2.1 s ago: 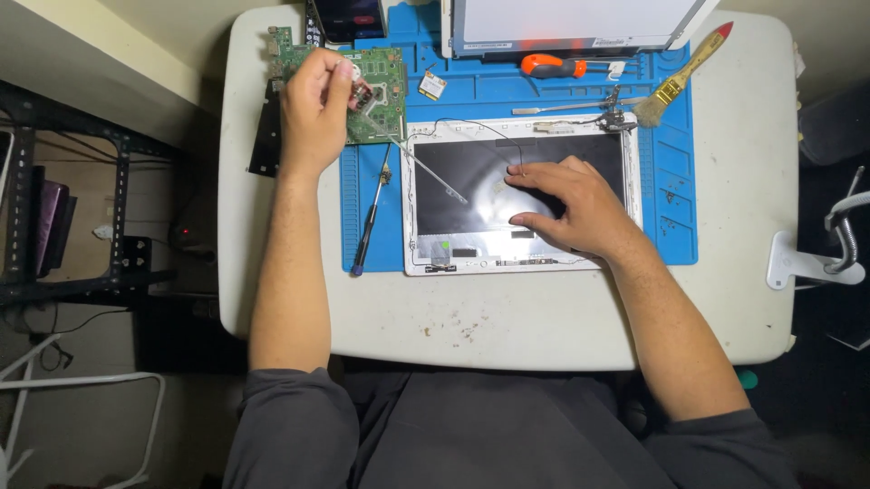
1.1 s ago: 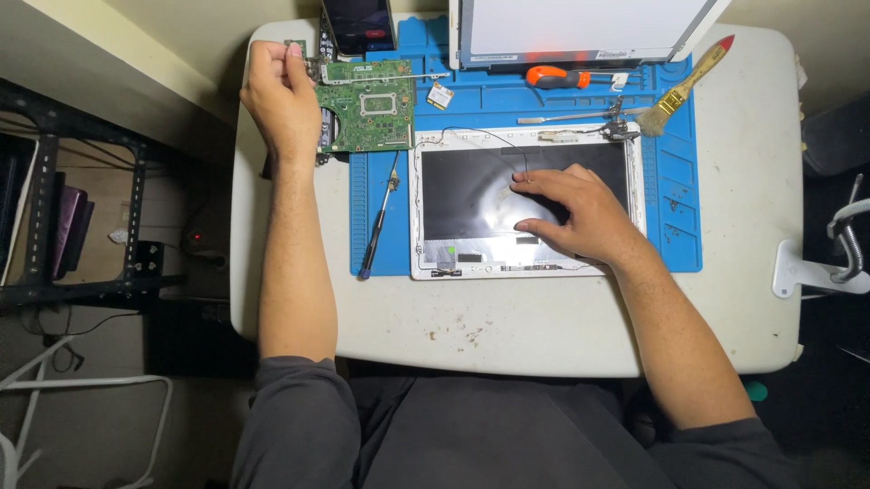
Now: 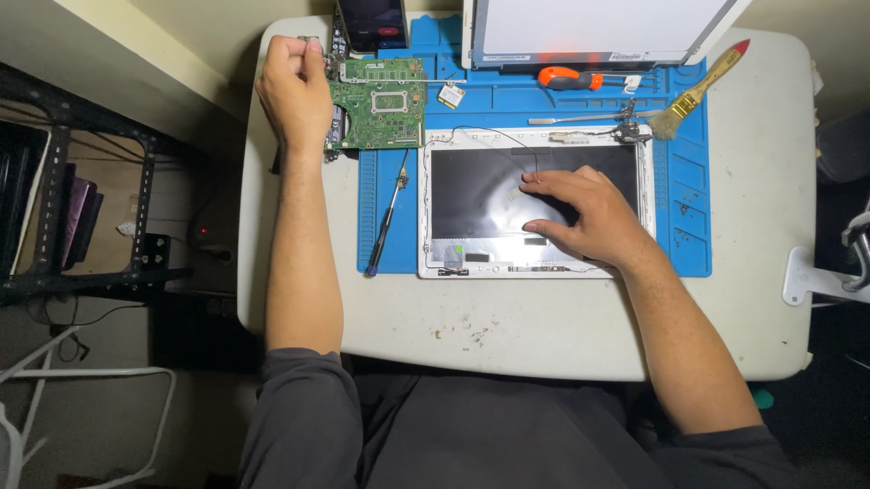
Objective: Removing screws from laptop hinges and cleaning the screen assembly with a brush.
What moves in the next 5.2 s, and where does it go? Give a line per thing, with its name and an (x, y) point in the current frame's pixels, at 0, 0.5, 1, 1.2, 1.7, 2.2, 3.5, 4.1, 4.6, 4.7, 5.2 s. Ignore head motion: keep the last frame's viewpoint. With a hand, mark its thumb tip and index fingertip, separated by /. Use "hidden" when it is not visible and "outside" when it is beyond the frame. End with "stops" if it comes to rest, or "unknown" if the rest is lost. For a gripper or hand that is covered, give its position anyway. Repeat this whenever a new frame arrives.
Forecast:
metal hinge bracket: (642, 163) (642, 163) (638, 162) (644, 154) (639, 153) (641, 163) (390, 88) (373, 92) stops
left hand: (311, 42)/(309, 62) (315, 46)/(304, 50) (521, 255)/(530, 232) (524, 259)/(534, 232) (518, 262)/(540, 228) (517, 261)/(535, 233) (363, 103)/(375, 99) (347, 104)/(360, 91) (360, 108)/(359, 89) (358, 107)/(357, 89) (354, 101)/(357, 87)
right hand: (527, 229)/(521, 187) (537, 223)/(532, 189) (626, 150)/(637, 135) (625, 137)/(633, 115) (627, 124)/(620, 93) (638, 120)/(630, 102) (557, 153)/(579, 148) (575, 150)/(596, 139) (700, 85)/(754, 79) (682, 82)/(739, 78) (710, 84)/(768, 59)

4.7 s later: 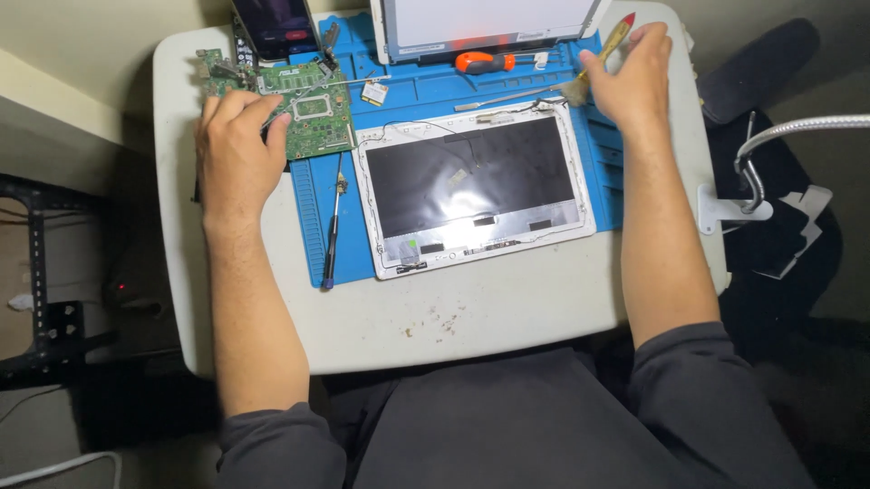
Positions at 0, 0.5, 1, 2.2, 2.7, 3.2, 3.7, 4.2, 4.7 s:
paintbrush with red-tipped handle: (601, 60) (603, 54) (467, 122) (417, 231) (421, 245) (390, 161) (366, 171) (388, 143) (366, 109)
white laptop screen lid assembly: (472, 190) (472, 190) (472, 190) (482, 183) stops
left hand: (283, 117)/(279, 98) (278, 110)/(279, 95) (463, 192)/(452, 135) (425, 235)/(422, 235) (428, 253)/(426, 258) (399, 161)/(398, 157) (379, 174)/(376, 174) (402, 144)/(392, 158) (376, 107)/(367, 117)
right hand: (586, 53)/(631, 43) (609, 51)/(652, 23) (490, 158)/(540, 121) (446, 277)/(445, 195) (455, 275)/(446, 195) (455, 286)/(444, 195) (451, 278)/(447, 202) (452, 277)/(451, 202) (456, 277)/(451, 195)

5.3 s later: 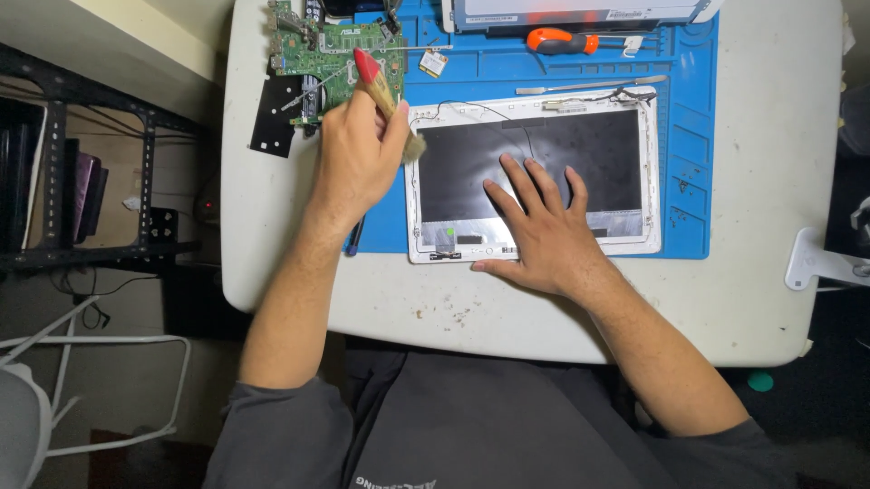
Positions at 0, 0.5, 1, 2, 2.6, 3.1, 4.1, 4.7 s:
paintbrush with red-tipped handle: (387, 103) (377, 143) (382, 180) (441, 218) (387, 203) (393, 219) (392, 63) (410, 62)
left hand: (404, 105)/(385, 131) (395, 141)/(383, 161) (400, 187)/(394, 196) (453, 228)/(446, 239) (399, 222)/(378, 238) (417, 222)/(402, 249) (409, 70)/(390, 96) (427, 68)/(414, 86)

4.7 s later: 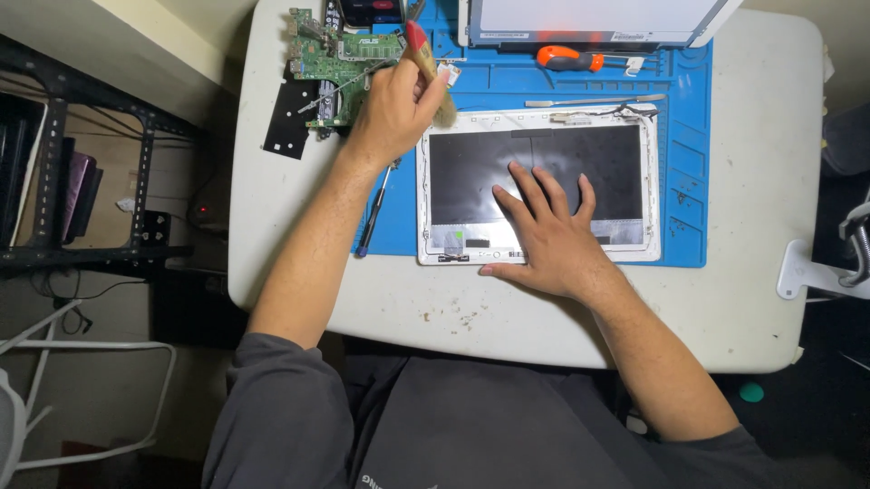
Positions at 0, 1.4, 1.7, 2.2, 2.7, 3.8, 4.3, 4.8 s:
paintbrush with red-tipped handle: (428, 71) (490, 94) (514, 101) (617, 122) (688, 105) (565, 88) (635, 144) (643, 185)
left hand: (445, 77)/(430, 94) (507, 99)/(492, 113) (525, 104)/(498, 112) (638, 131)/(619, 130) (694, 112)/(683, 106) (595, 80)/(584, 91) (659, 142)/(637, 155) (661, 186)/(645, 192)
right hand: (481, 271)/(496, 189) (481, 272)/(498, 189) (484, 280)/(499, 188) (487, 267)/(501, 188) (493, 285)/(507, 196) (604, 189)/(606, 168) (665, 164)/(654, 137) (661, 169)/(650, 142)

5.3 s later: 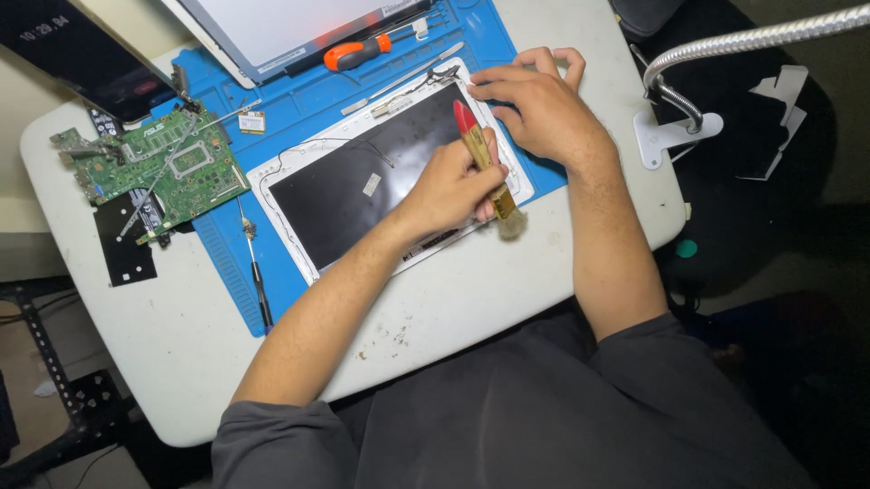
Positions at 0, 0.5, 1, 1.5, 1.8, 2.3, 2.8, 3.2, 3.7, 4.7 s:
paintbrush with red-tipped handle: (488, 168) (416, 200) (391, 206) (375, 212) (389, 220) (380, 220) (373, 222) (395, 207) (367, 211) (371, 210)
left hand: (502, 174)/(492, 181) (418, 212)/(403, 210) (397, 229)/(370, 230) (388, 220)/(362, 229) (391, 238)/(375, 237) (398, 218)/(377, 233) (382, 233)/(372, 237) (413, 207)/(402, 220) (377, 194)/(379, 203) (383, 194)/(378, 207)
right hand: (498, 107)/(471, 98) (495, 110)/(471, 94) (467, 134)/(470, 100) (465, 135)/(470, 96) (465, 134)/(469, 95) (466, 134)/(470, 96) (468, 134)/(471, 94) (467, 133)/(470, 97) (460, 222)/(463, 212) (467, 223)/(471, 218)

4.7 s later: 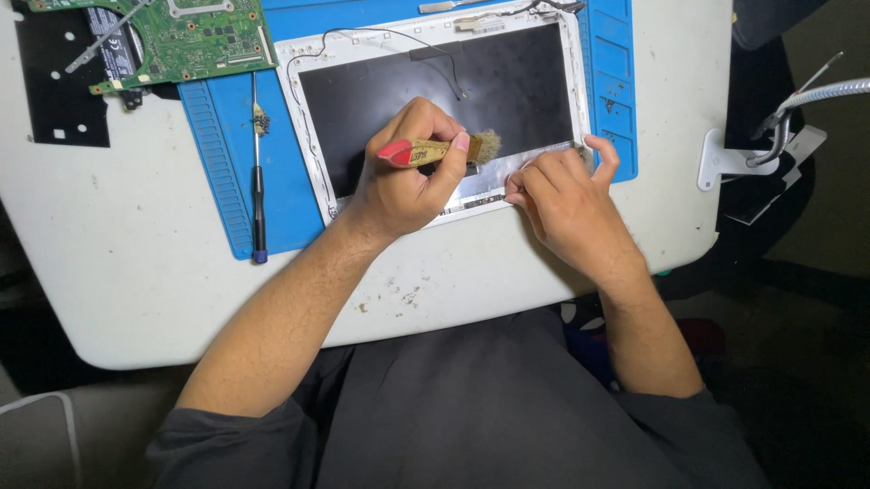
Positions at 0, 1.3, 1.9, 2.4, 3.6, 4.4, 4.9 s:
right hand: (513, 194)/(521, 190) (517, 197)/(518, 195) (516, 198)/(519, 192) (557, 178)/(558, 171) (517, 198)/(517, 193) (520, 200)/(520, 193) (610, 167)/(592, 163)

